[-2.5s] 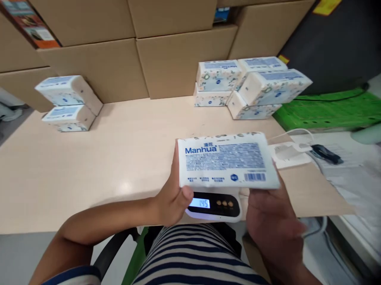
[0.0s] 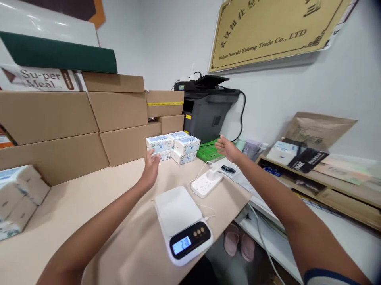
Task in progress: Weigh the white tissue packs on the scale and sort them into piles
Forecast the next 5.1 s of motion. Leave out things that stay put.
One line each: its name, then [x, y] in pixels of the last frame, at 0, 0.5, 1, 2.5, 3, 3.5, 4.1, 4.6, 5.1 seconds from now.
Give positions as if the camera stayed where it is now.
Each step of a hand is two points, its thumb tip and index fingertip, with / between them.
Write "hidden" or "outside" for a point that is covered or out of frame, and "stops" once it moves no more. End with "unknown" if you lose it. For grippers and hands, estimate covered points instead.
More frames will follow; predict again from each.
white Manhua tissue pack: [187, 144] [187, 144] [194, 136] [182, 195] [183, 192] stops
left hand: [157, 151]/[153, 149] [178, 139]/[169, 142] [190, 139]/[176, 137] [161, 223]/[145, 192] [133, 189]/[127, 180] [134, 189]/[132, 180] [136, 188]/[136, 182] [135, 188]/[137, 182] [136, 188]/[139, 184]

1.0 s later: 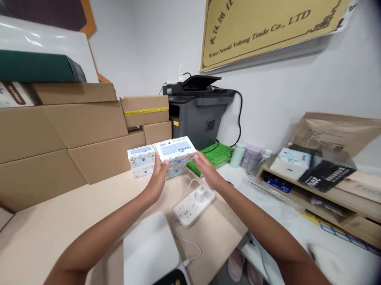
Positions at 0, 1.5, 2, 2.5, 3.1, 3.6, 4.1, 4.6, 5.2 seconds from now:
white Manhua tissue pack: [176, 150] [149, 238] stops
left hand: [165, 159]/[156, 153] outside/[101, 235] [95, 225]/[99, 206] [97, 224]/[105, 205] [99, 223]/[110, 207] [98, 223]/[111, 209] [99, 223]/[113, 210] [99, 223]/[111, 210] [98, 273]/[109, 243]
right hand: [192, 156]/[186, 148] [177, 255]/[176, 198] [185, 205]/[179, 170] [186, 209]/[175, 176] [189, 208]/[180, 173] [184, 209]/[180, 172] [189, 208]/[181, 173] [186, 208]/[177, 177] [187, 227]/[188, 198]

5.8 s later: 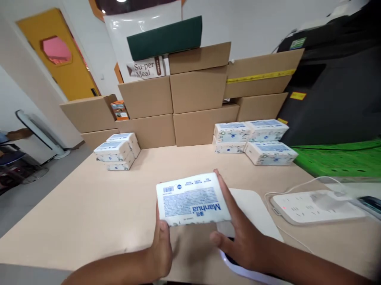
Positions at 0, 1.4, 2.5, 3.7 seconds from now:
white Manhua tissue pack: [192, 199] [113, 179] [115, 178] [120, 168]
left hand: [160, 216]/[169, 191] [105, 192]/[101, 186] [109, 193]/[104, 188] [185, 161]/[180, 158]
right hand: [205, 236]/[219, 176] [116, 187]/[122, 171] [116, 187]/[122, 170] [314, 136]/[313, 137]

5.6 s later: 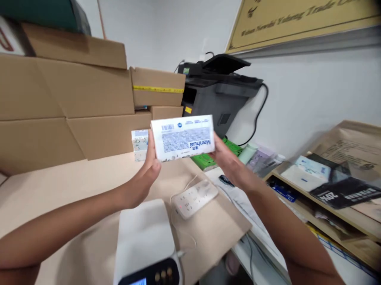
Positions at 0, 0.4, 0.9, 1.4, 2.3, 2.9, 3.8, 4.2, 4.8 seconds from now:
white Manhua tissue pack: [183, 137] [146, 223] [149, 222] [150, 222] [149, 223] [149, 223] [149, 223] [149, 223] hidden
left hand: [159, 154]/[156, 131] [106, 241]/[132, 210] [107, 248]/[121, 204] [107, 248]/[124, 204] [101, 241]/[123, 205] [99, 223]/[123, 203] [89, 210]/[112, 194] [89, 205]/[109, 190] unknown
right hand: [224, 151]/[199, 131] [168, 241]/[168, 200] [168, 196]/[154, 185] [172, 203]/[173, 181] [182, 197]/[176, 178] [190, 195]/[175, 178] [194, 185]/[173, 171] [185, 184]/[166, 174] unknown

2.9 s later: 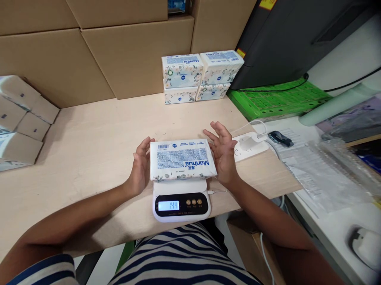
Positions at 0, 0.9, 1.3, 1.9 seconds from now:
left hand: [132, 152]/[151, 139] [121, 140]/[139, 130] [120, 136]/[136, 128] unknown
right hand: [235, 139]/[213, 119] [245, 128]/[209, 111] [229, 126]/[199, 115] unknown

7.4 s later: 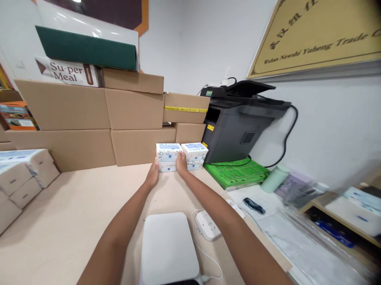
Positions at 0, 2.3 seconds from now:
white Manhua tissue pack: [168, 153] [190, 206]
left hand: [158, 160]/[159, 157] outside/[146, 222]
right hand: [175, 151]/[178, 150] [247, 272]/[212, 201]

